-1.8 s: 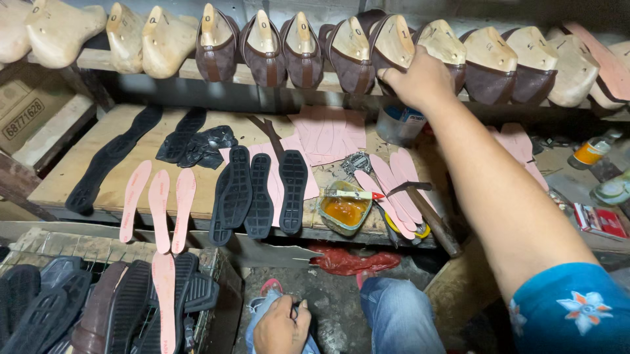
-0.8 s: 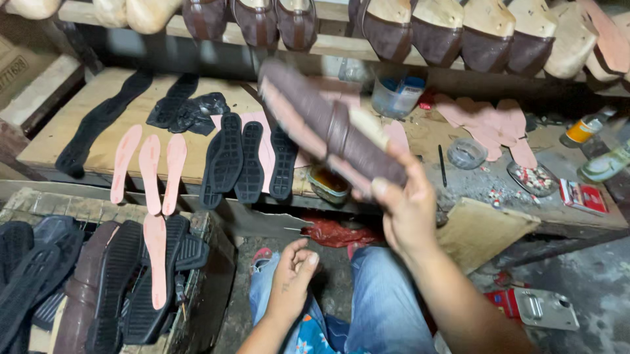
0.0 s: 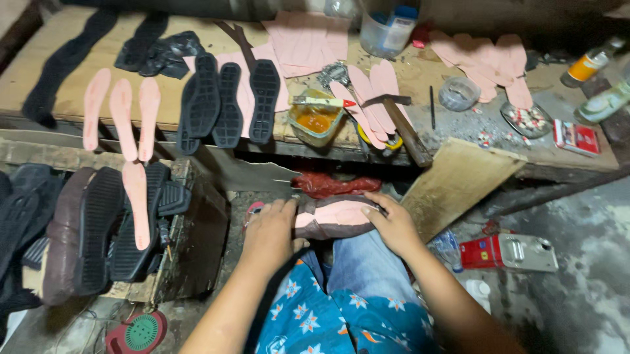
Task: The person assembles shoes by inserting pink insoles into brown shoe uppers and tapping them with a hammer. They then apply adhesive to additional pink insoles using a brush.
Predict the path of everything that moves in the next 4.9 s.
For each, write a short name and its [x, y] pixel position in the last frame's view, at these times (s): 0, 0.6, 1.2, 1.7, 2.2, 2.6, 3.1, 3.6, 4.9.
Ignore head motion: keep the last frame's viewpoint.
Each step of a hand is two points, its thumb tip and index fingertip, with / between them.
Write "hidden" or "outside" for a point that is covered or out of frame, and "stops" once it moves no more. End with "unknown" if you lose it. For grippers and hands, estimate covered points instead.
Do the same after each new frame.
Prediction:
brown strapped shoe on wooden last: [330, 217] [320, 229] [320, 226] [322, 234] [324, 225] [322, 224] [322, 224] [321, 225] [318, 229]
pink insole: [137, 204] [137, 204] [110, 220] [321, 207] [325, 212] [325, 219] [324, 221] [323, 223] [320, 229]
left hand: [302, 248]/[296, 201] [201, 194]/[190, 189] [101, 239]/[100, 247] [265, 215]/[271, 215] [274, 241]/[273, 211] [278, 245]/[272, 213] [274, 239]/[274, 215] [271, 240]/[272, 216] [270, 241]/[268, 221]
right hand: [367, 211]/[368, 195] [355, 224]/[360, 198] [354, 221]/[360, 196] [352, 236]/[364, 201] [382, 204]/[376, 208] [379, 208]/[373, 213] [377, 211]/[371, 215] [372, 215]/[369, 217] [376, 222]/[378, 225]

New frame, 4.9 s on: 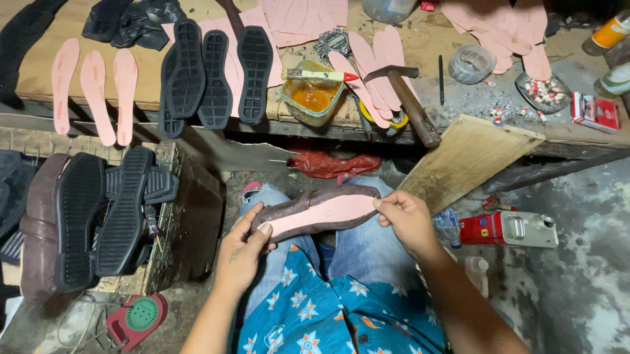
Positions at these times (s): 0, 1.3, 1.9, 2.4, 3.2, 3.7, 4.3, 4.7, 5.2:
pink insole: [319, 213] [309, 225] [321, 218] [317, 214] [318, 198] [314, 200] [315, 200] [325, 199] [322, 198]
wooden-handled hammer: [408, 100] [408, 100] [408, 100] [408, 100] [416, 111] [351, 218] [347, 220] [316, 226] [304, 240]
left hand: [267, 228]/[264, 205] [305, 230]/[264, 212] [300, 227]/[262, 213] [290, 225]/[266, 207] [283, 199]/[277, 195] [285, 203]/[278, 199] [286, 203]/[280, 201] [283, 214]/[275, 191] [290, 231]/[278, 194]
right hand: [377, 204]/[380, 207] [317, 231]/[333, 189] [362, 216]/[362, 186] [365, 211]/[357, 187] [417, 144]/[418, 120] [349, 236]/[362, 220] [345, 243]/[353, 227] [316, 248]/[321, 224] [300, 253]/[316, 240]

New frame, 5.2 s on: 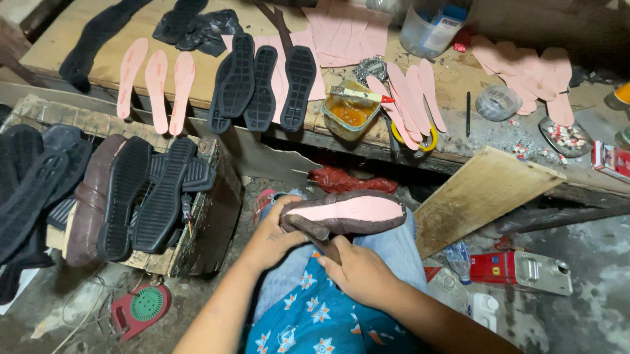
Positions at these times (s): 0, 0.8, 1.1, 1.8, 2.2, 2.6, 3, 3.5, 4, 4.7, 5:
wooden-handled hammer: [323, 246] [455, 225] [415, 227] [439, 239] [381, 243] [368, 228] [316, 214] [349, 222] [370, 211] [438, 113] [434, 118]
left hand: [309, 236]/[302, 200] [319, 236]/[315, 202] [318, 235]/[316, 206] [318, 235]/[315, 199] [321, 234]/[318, 185] [311, 212]/[286, 196] [314, 214]/[291, 196] [315, 217]/[287, 198] [315, 230]/[295, 208] [319, 234]/[282, 208] [319, 234]/[286, 207]
right hand: [318, 258]/[334, 248] [439, 244]/[456, 215] [408, 247]/[420, 219] [431, 256]/[450, 227] [379, 257]/[383, 230] [371, 253]/[374, 218] [324, 230]/[315, 195] [347, 245]/[347, 220] [368, 230]/[372, 201] [436, 132]/[451, 109] [434, 137]/[443, 117]

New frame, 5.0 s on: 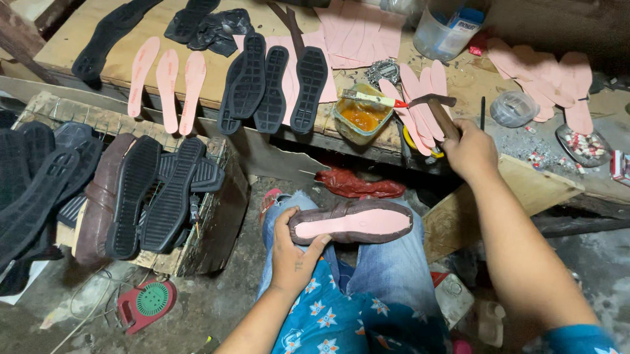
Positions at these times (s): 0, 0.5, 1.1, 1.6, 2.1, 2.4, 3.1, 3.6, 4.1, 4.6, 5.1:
brown strapped shoe on wooden last: [350, 223] [354, 231] [356, 226] [346, 224] [332, 213] [341, 212] outside outside outside stops
brown strapped shoe on wooden last: hidden hidden hidden hidden hidden hidden outside outside outside outside [306, 139]
pink insole: [352, 224] [356, 236] [356, 231] [346, 229] hidden hidden hidden hidden hidden hidden hidden
left hand: [326, 238]/[293, 210] [330, 250]/[300, 223] [332, 248]/[306, 217] [330, 247]/[313, 202] [335, 235]/[336, 199] [325, 221]/[345, 202] [302, 209]/[296, 207] [309, 208]/[304, 208] [310, 208]/[305, 211] [313, 204]/[309, 209] [304, 195]/[316, 178]
right hand: [445, 141]/[456, 121] [431, 196]/[436, 184] [404, 217]/[412, 203] [413, 220]/[402, 199] [375, 254]/[369, 212] [358, 284]/[354, 241] outside outside outside outside [331, 205]/[351, 157]

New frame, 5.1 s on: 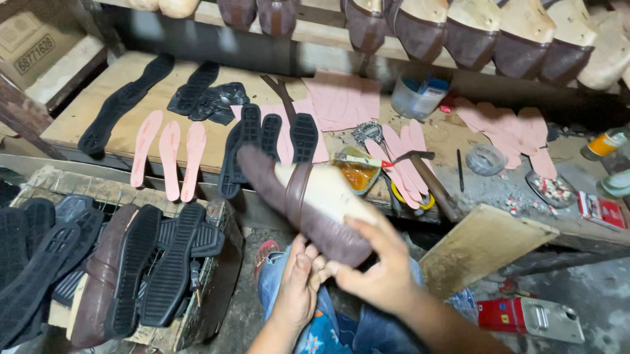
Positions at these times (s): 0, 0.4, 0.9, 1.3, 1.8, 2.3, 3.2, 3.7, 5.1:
brown strapped shoe on wooden last: [307, 206] [349, 241] [353, 275] [348, 283] [347, 283] [347, 279] stops
pink insole: [193, 160] [193, 160] [193, 160] [193, 160] [192, 152] [353, 236] [356, 276] [353, 278] [351, 277]
left hand: [304, 253]/[314, 234] [327, 285]/[308, 233] [322, 306]/[311, 262] [293, 271]/[280, 249] [191, 186]/[183, 185] [285, 250]/[290, 252] [308, 300]/[296, 262] [305, 298]/[296, 263] [301, 289]/[295, 266]
right hand: [332, 265]/[348, 219] [399, 270]/[416, 236] [383, 294]/[396, 246] [381, 303]/[397, 258] [380, 303]/[398, 258] [382, 293]/[397, 253] [400, 274]/[397, 266] [396, 274]/[394, 268] [402, 273]/[402, 270]

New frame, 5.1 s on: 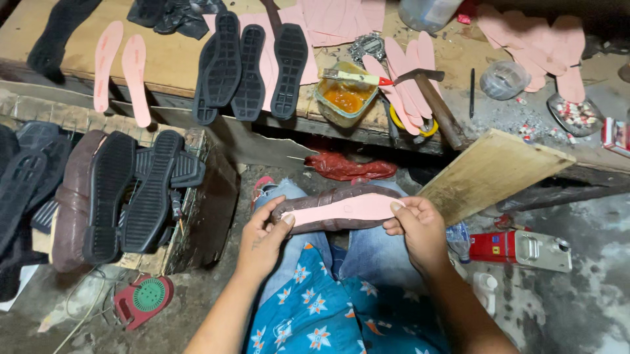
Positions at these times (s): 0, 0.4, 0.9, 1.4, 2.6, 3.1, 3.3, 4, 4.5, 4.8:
pink insole: [342, 209] [340, 210] [338, 212] [339, 207] [327, 225] [337, 220] [346, 216] [342, 203] stops
wooden-handled hammer: [434, 103] [434, 103] [434, 103] [434, 103] [434, 103] [434, 103] [434, 103] [435, 100] [437, 237] [416, 245]
left hand: [290, 220]/[286, 199] [288, 222]/[284, 201] [288, 223]/[284, 201] [288, 214]/[284, 196] [318, 231]/[296, 207] [321, 223]/[296, 209] [320, 221]/[296, 207] [295, 207]/[289, 198] [293, 198]/[292, 194] [294, 196]/[291, 192]
right hand: [396, 205]/[396, 203] [396, 204]/[395, 207] [393, 207]/[395, 209] [389, 207]/[396, 193] [329, 229]/[343, 194] [354, 218]/[359, 188] [375, 214]/[378, 191] [438, 126]/[449, 105] [428, 249]/[444, 241] [406, 264]/[419, 252]

